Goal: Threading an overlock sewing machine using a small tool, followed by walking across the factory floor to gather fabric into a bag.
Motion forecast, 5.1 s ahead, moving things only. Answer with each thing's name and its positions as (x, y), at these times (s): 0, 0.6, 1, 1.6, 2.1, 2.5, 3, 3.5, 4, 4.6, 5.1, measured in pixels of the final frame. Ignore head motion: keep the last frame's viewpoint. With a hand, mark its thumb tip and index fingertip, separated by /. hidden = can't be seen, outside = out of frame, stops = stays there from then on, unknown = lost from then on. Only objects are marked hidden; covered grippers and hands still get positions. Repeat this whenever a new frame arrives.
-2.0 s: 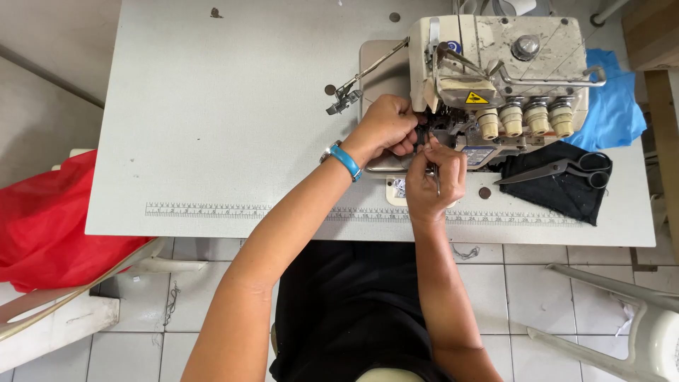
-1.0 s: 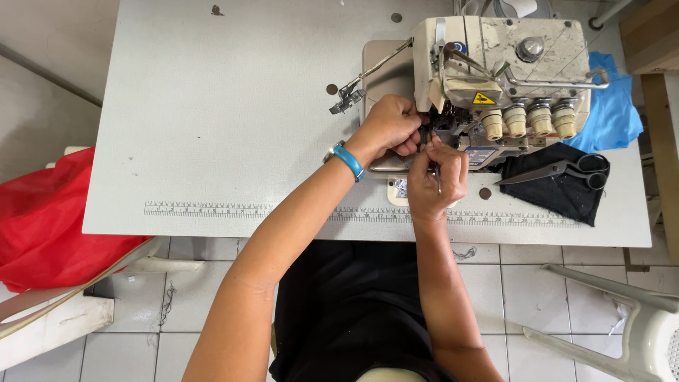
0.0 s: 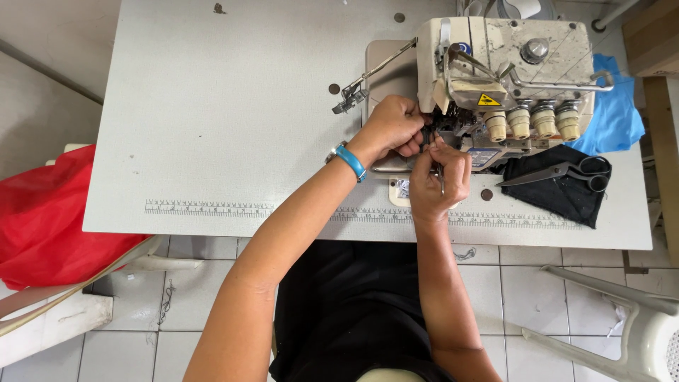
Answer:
metal tweezers: (439, 174) (440, 180) (443, 179) (441, 180) (439, 178) (439, 176) (439, 175) (440, 176) (439, 176) (440, 175) (455, 204)
left hand: (420, 122)/(427, 127) (425, 125)/(423, 130) (423, 121)/(422, 130) (417, 117)/(423, 128) (416, 120)/(424, 128) (416, 121)/(424, 126) (418, 122)/(425, 126) (417, 121)/(425, 126) (418, 121)/(427, 127) (418, 121)/(426, 126) (419, 139)/(426, 132)
right hand: (438, 143)/(432, 155) (434, 147)/(430, 164) (435, 148)/(434, 164) (434, 146)/(432, 165) (435, 147)/(430, 161) (435, 146)/(430, 161) (436, 144)/(431, 160) (436, 144)/(432, 161) (436, 143)/(431, 161) (436, 143)/(430, 160) (440, 172)/(441, 188)

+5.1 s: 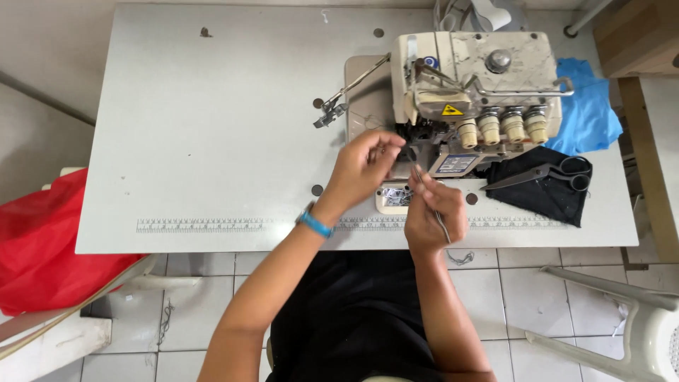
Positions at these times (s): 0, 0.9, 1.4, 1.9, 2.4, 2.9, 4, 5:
metal tweezers: (434, 210) (509, 193) (540, 186) hidden hidden hidden (550, 250) (489, 278)
black-handled scissors: (544, 172) (574, 176) (563, 190) (514, 255) (507, 252) (518, 232) (548, 180) (548, 180)
left hand: (397, 149)/(403, 142) (442, 214)/(445, 210) (454, 218)/(456, 213) (484, 219)/(487, 216) (493, 223)/(498, 219) (484, 225)/(487, 223) (414, 238)/(415, 240) (421, 216)/(419, 213)
right hand: (418, 180)/(420, 195) (537, 186)/(521, 165) (526, 182)/(524, 179) (508, 253)/(504, 259) (497, 247)/(483, 251) (509, 226)/(493, 224) (555, 241)/(519, 212) (459, 264)/(479, 270)

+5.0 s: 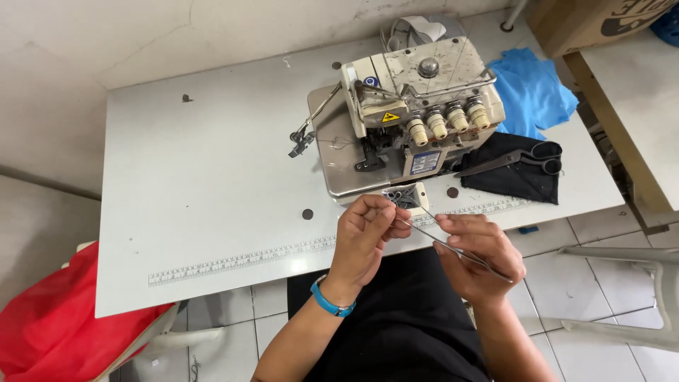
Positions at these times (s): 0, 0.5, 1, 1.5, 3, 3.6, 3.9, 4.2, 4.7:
metal tweezers: (458, 249) (456, 255) (439, 252) (436, 247) (400, 186) stops
left hand: (392, 209)/(391, 207) (386, 204)/(389, 208) (385, 207)/(390, 210) (383, 207)/(389, 212) (363, 143)/(366, 146) stops
right hand: (431, 243)/(449, 244) (431, 251)/(445, 253) (413, 248)/(430, 245) (411, 241)/(428, 245) (386, 163)/(391, 179) stops

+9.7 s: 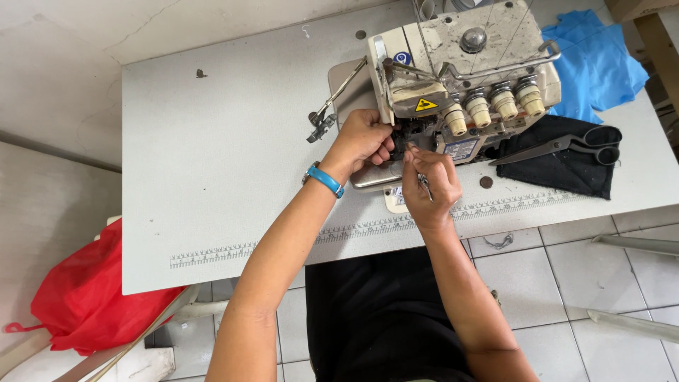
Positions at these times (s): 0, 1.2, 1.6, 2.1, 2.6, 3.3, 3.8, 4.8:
metal tweezers: (423, 179) (428, 209) (419, 213) (410, 203) (409, 203) (438, 206) (476, 209) hidden
black-handled scissors: (564, 143) (564, 143) (564, 143) (564, 143) (564, 143) (564, 143) (564, 143) (550, 157)
left hand: (388, 130)/(394, 131) (380, 152)/(388, 152) (378, 157)/(386, 160) (378, 157)/(379, 162) (377, 156)/(379, 163) (393, 174)/(393, 152) (425, 200)/(426, 197) (445, 221)/(442, 226)
right hand: (411, 150)/(414, 167) (408, 178)/(416, 195) (400, 186)/(409, 200) (392, 191)/(407, 202) (393, 189)/(404, 201) (414, 187)/(425, 201) (477, 204)/(487, 207) (533, 161)/(533, 147)

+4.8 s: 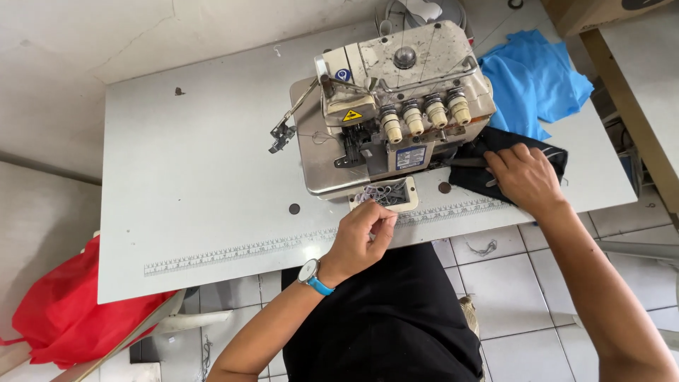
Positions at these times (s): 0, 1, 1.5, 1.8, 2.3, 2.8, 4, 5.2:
metal tweezers: hidden hidden hidden (506, 227) (431, 285) (420, 276) (383, 187) (375, 179)
black-handled scissors: (503, 161) (469, 210) (508, 166) (509, 160) stops
left hand: (394, 221)/(392, 226) (401, 228)/(406, 224) (408, 259)/(412, 265) (391, 261)/(392, 249) (372, 239)/(375, 237) (364, 229)/(377, 235) (341, 134)/(349, 135) (351, 138)/(359, 136)
right hand: (490, 166)/(489, 153) (455, 210)/(448, 214) (471, 169)/(477, 147) (533, 235)/(501, 198) (400, 279)/(422, 279) (390, 263)/(402, 269) (371, 167)/(367, 175) (367, 155)/(365, 168)

